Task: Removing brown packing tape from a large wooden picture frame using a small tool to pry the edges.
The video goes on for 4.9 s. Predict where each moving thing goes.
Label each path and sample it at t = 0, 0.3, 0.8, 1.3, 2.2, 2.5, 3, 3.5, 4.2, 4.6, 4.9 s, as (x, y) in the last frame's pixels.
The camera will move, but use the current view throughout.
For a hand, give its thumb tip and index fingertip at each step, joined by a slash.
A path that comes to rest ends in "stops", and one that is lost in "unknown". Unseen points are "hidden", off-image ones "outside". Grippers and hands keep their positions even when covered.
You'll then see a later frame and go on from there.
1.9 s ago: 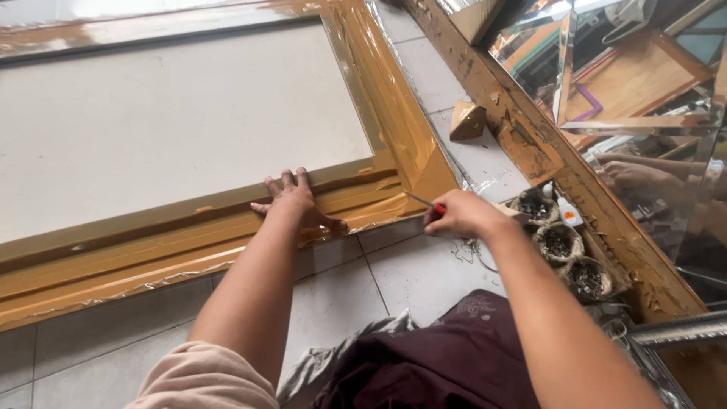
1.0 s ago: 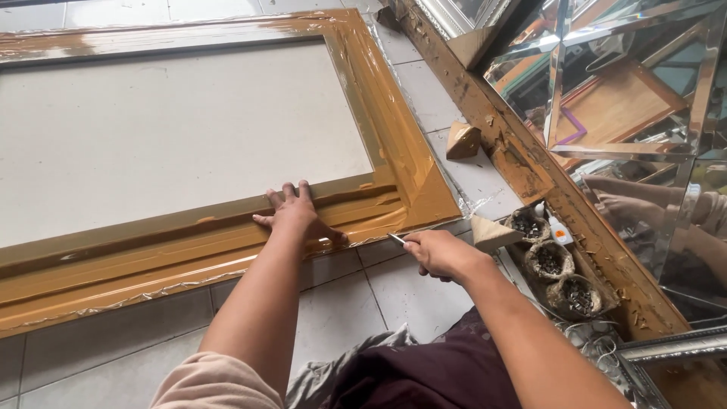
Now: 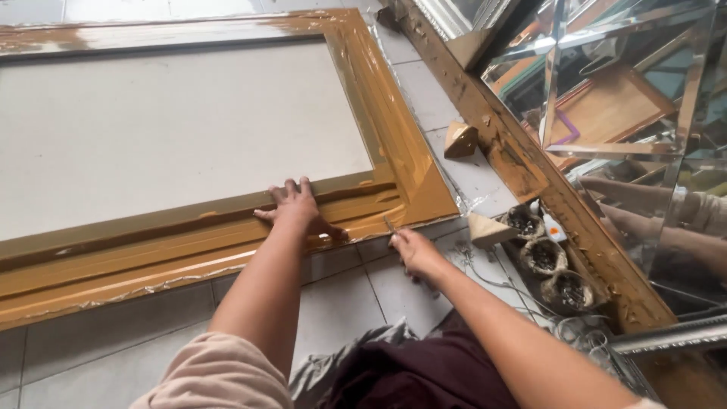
red-handled flathead screwdriver: (403, 242) (408, 249) (416, 251) (403, 258) (413, 205) (398, 218) (398, 221) (396, 224) (480, 226) (410, 246) (401, 250)
right hand: (396, 238)/(395, 241) (403, 247)/(404, 265) (413, 244)/(414, 266) (401, 247)/(394, 268) (395, 206)/(404, 216) (393, 225)/(394, 228) (383, 239)/(389, 237) (387, 237)/(390, 232) (467, 245)/(475, 249) (411, 244)/(405, 245) (400, 249)/(392, 250)

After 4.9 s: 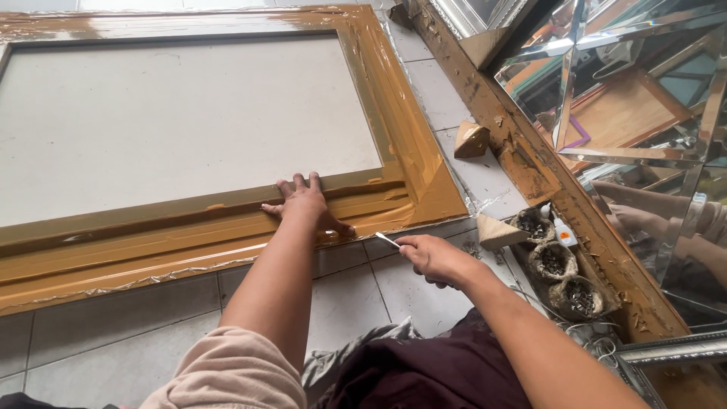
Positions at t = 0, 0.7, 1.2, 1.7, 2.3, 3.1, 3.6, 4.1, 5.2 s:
red-handled flathead screwdriver: (408, 250) (406, 254) (398, 255) (388, 246) (410, 193) (375, 229) (373, 228) (376, 225) (380, 232)
left hand: (323, 204)/(316, 171) (320, 202)/(317, 173) (322, 206)/(313, 174) (319, 206)/(313, 172) (321, 209)/(314, 173) (320, 219)/(310, 175) (319, 217)/(310, 174) (319, 213)/(312, 175) (321, 211)/(314, 171)
right hand: (407, 248)/(399, 249) (404, 251)/(392, 251) (396, 248)/(385, 261) (384, 246)/(386, 245) (396, 182)/(396, 202) (369, 238)/(375, 241) (368, 235)/(373, 238) (373, 239)/(372, 236) (382, 251)/(385, 245)

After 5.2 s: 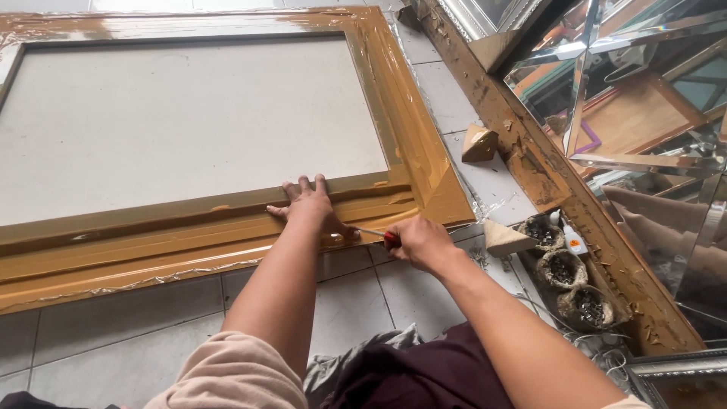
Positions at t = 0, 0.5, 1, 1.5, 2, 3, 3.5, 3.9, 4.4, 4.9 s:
red-handled flathead screwdriver: (389, 236) (409, 191) (397, 203) (412, 201) (420, 198) (376, 254) (391, 262) (395, 254) (393, 260) (394, 260)
left hand: (330, 215)/(322, 175) (329, 218)/(319, 177) (331, 219)/(321, 176) (329, 215)/(320, 175) (325, 215)/(317, 176) (286, 289)/(271, 249) (305, 255)/(272, 202) (287, 228)/(285, 184) stops
right hand: (391, 256)/(393, 249) (392, 192)/(400, 189) (380, 211)/(388, 204) (399, 207)/(409, 200) (407, 202)/(417, 198) (372, 284)/(381, 260) (389, 274)/(386, 253) (393, 261)/(388, 247) (397, 275)/(388, 253) (396, 271)/(389, 251)

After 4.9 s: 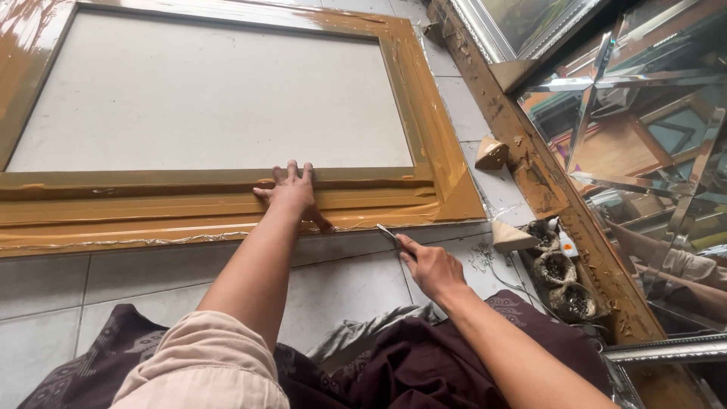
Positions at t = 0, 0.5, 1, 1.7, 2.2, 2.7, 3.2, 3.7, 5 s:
red-handled flathead screwdriver: (403, 247) (396, 252) (389, 233) (375, 212) (378, 213) (367, 220) stops
left hand: (309, 201)/(311, 164) (313, 208)/(309, 163) (314, 216)/(309, 164) (314, 226)/(302, 165) (318, 237)/(300, 180) (286, 265)/(291, 234) (297, 273)/(294, 232) (297, 283)/(296, 242) (305, 284)/(300, 249)
right hand: (406, 256)/(400, 238) (392, 246)/(389, 262) (377, 233)/(394, 250) (367, 222)/(371, 225) (361, 228)/(369, 225) (362, 232)/(369, 231) (368, 232)/(373, 232) stops

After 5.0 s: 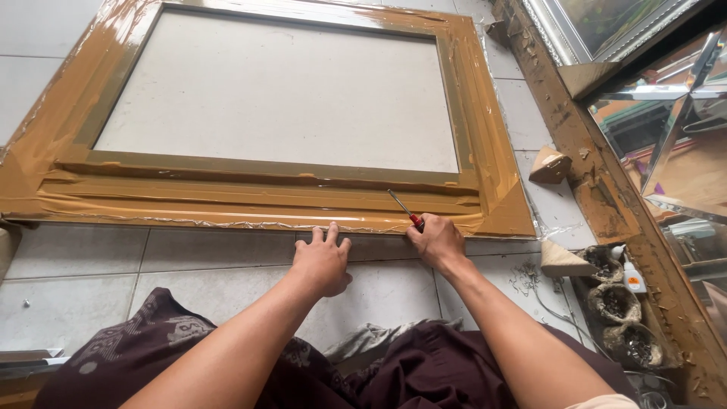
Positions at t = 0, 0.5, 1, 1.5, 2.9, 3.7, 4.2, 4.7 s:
red-handled flathead screwdriver: (415, 219) (424, 217) (414, 220) (416, 217) (503, 203) (555, 241) (441, 235) (423, 248)
left hand: (345, 278)/(342, 243) (346, 279)/(343, 244) (345, 279)/(342, 245) (345, 279)/(341, 244) (351, 270)/(346, 234) (364, 266)/(352, 230) (361, 261)/(359, 212) (350, 215)/(323, 173)
right hand: (410, 231)/(415, 236) (413, 230)/(418, 229) (408, 232)/(415, 230) (408, 225)/(420, 226) (490, 219)/(499, 226) (544, 255)/(546, 253) (446, 248)/(444, 229) (424, 261)/(419, 243)

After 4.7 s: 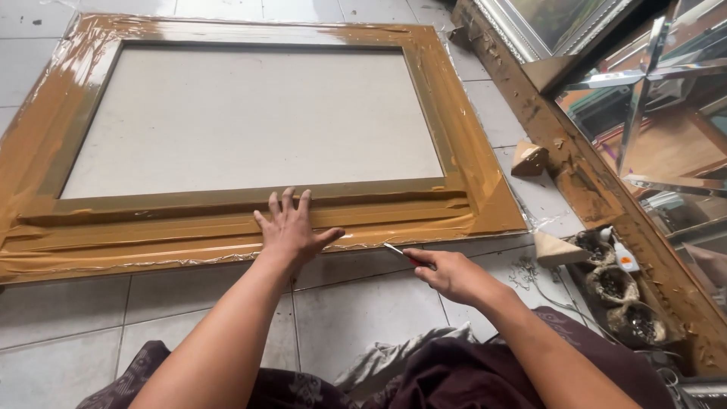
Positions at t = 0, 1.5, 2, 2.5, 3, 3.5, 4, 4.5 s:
red-handled flathead screwdriver: (413, 258) (420, 256) (393, 225) (381, 234) (379, 231) (380, 231) (396, 206) (381, 226)
left hand: (337, 233)/(305, 193) (354, 233)/(326, 180) (336, 261)/(336, 237) (321, 275)/(324, 242) (328, 279)/(325, 240) stops
right hand: (417, 271)/(410, 253) (400, 256)/(401, 266) (396, 244)/(395, 230) (379, 248)/(386, 247) (376, 248)/(384, 246) (380, 246)/(391, 252) (388, 223)/(390, 218) (382, 245)/(381, 236)

